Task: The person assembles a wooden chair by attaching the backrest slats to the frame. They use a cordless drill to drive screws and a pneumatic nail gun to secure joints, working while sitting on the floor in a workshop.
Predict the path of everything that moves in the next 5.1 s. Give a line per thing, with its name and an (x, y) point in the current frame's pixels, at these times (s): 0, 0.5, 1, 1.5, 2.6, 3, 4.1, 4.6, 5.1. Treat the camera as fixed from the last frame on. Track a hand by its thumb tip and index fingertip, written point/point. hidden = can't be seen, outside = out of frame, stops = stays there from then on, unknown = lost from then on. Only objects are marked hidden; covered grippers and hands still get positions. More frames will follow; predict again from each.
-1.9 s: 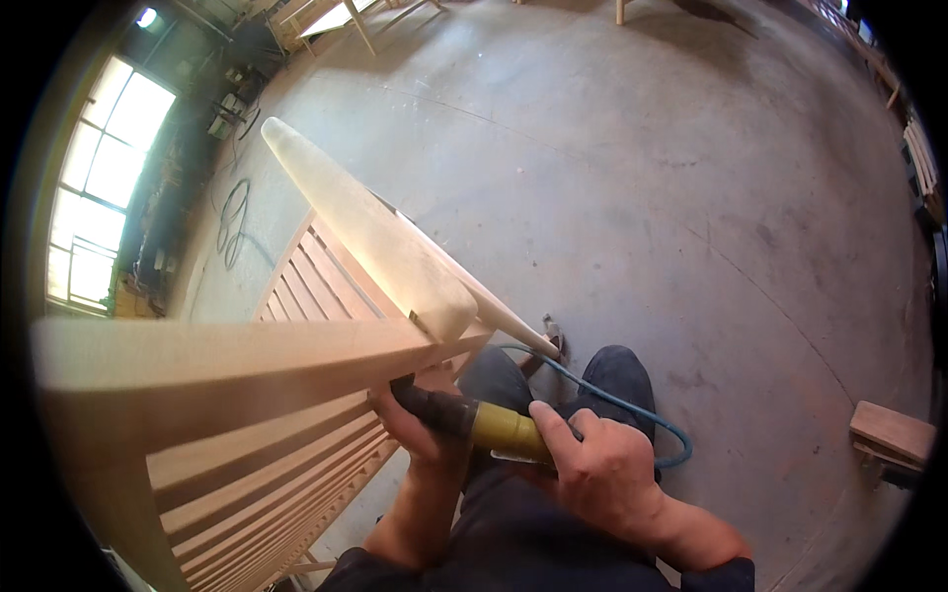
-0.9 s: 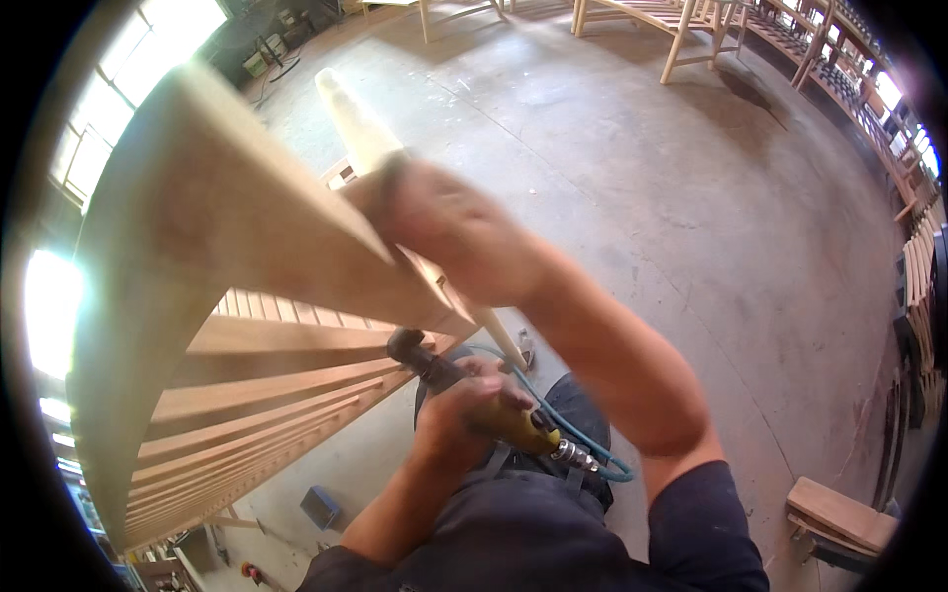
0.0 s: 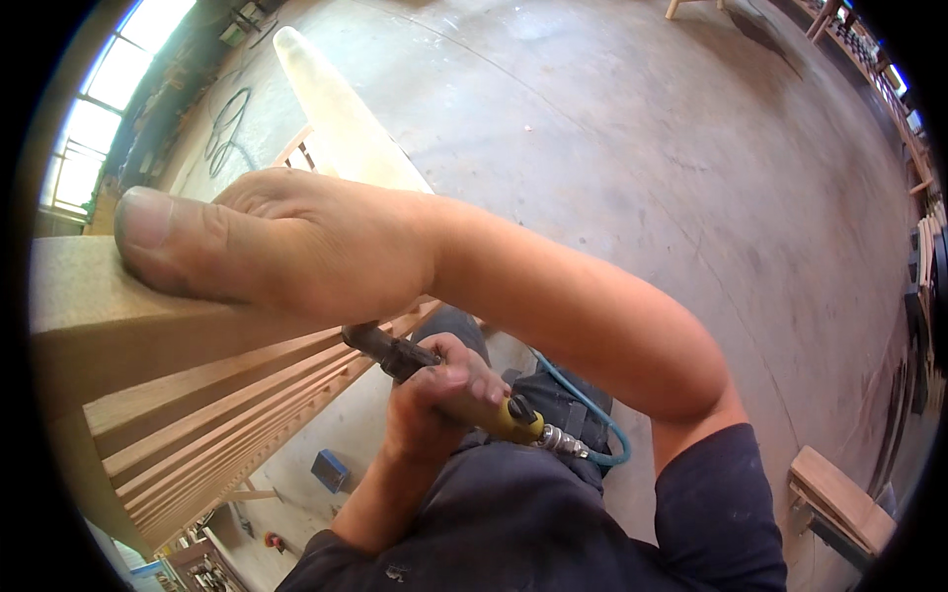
yellow pneumatic angle drill with air hose: (467, 400) (466, 400) (451, 380) (444, 380) (436, 392) (433, 393) (411, 449) (462, 437) (474, 437)
left hand: (449, 373)/(453, 375) (447, 368)/(454, 372) (429, 342)/(453, 359) (450, 343)/(461, 361) (439, 346)/(447, 360) (439, 343)/(448, 361) (453, 420)/(455, 426) (452, 417)/(452, 422) (464, 427)/(471, 427)
right hand: (134, 213)/(198, 319) (138, 218)/(213, 319) (304, 220)/(365, 282) (319, 220)/(378, 261) (307, 215)/(367, 268) (311, 213)/(358, 266) (507, 114)/(462, 89) (351, 226)/(422, 30) (313, 266)/(418, 31)

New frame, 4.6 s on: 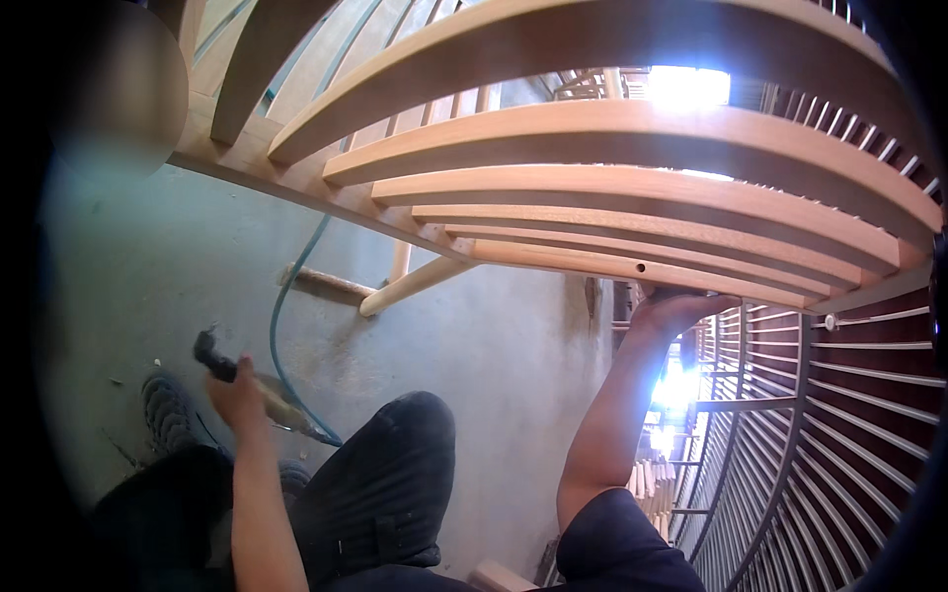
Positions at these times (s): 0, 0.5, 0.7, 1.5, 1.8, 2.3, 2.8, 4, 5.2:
yellow pneumatic angle drill with air hose: (261, 394) (232, 397) (230, 406) hidden hidden (223, 396) stops
green cordless drill: (163, 491) (163, 491) (163, 491) (163, 491) (163, 491) (163, 491) (206, 493) (112, 478) (110, 452)
left hand: (244, 355)/(224, 359) (215, 372)/(212, 376) (211, 382)/(213, 383) unknown
right hand: (739, 305)/(724, 262) (745, 305)/(731, 271) (746, 308)/(736, 271) (639, 196)/(625, 200) (638, 202)/(624, 201) (536, 315)/(561, 288) (228, 554)/(234, 545) unknown

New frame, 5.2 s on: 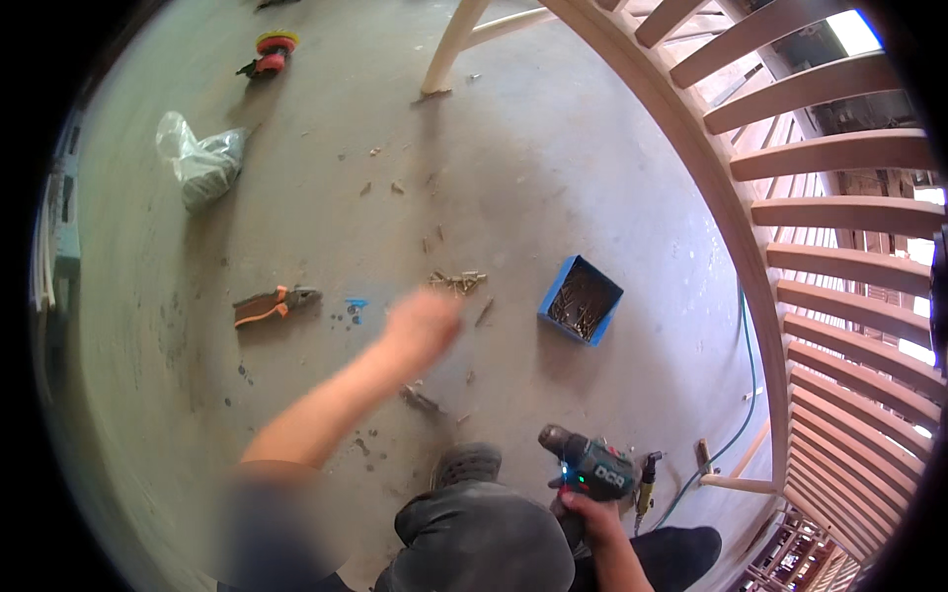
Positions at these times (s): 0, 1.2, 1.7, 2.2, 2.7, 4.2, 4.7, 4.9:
green cordless drill: (592, 465) (731, 530) (754, 581) outside outside (810, 534) (823, 541) (817, 532)
thick metal drill bit: hidden (731, 492) outside hidden (822, 589) (827, 516) stops
left hand: (445, 321)/(444, 315) (721, 485)/(730, 480) outside unknown
right hand: (564, 501)/(562, 481) (690, 558)/(682, 540) outside outside outside (794, 557)/(809, 547) (797, 550)/(817, 541) (825, 567)/(830, 560)

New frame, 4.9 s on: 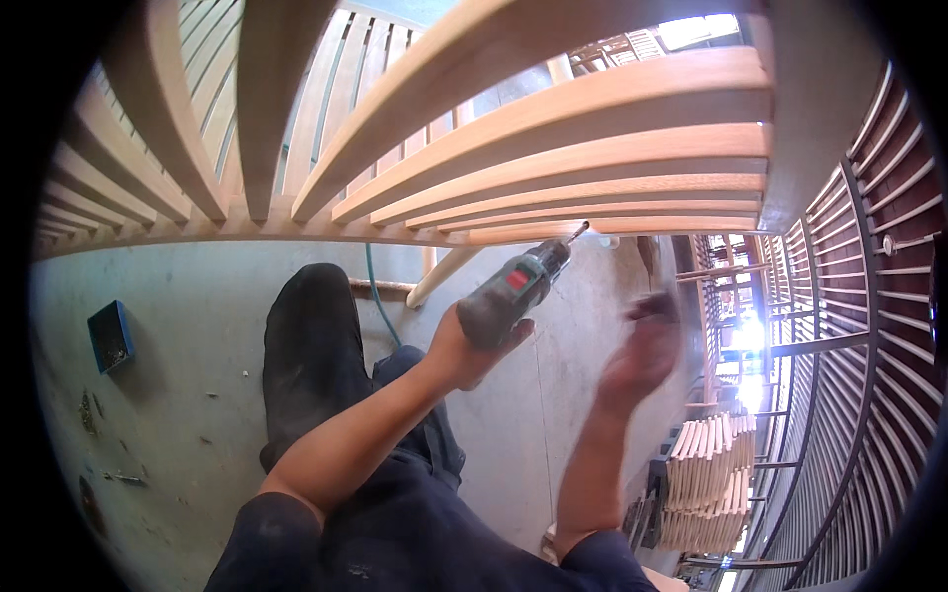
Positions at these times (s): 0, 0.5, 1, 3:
green cordless drill: (511, 293) (519, 281) (467, 275) (472, 306)
thick metal drill bit: (575, 235) (578, 229) (553, 226) hidden
left hand: (531, 334)/(522, 303) (538, 316)/(531, 300) (502, 312)/(499, 313) (477, 326)/(478, 319)
right hand: (646, 323)/(657, 298) (800, 195)/(782, 184) (776, 187)/(770, 176) (736, 269)/(736, 250)

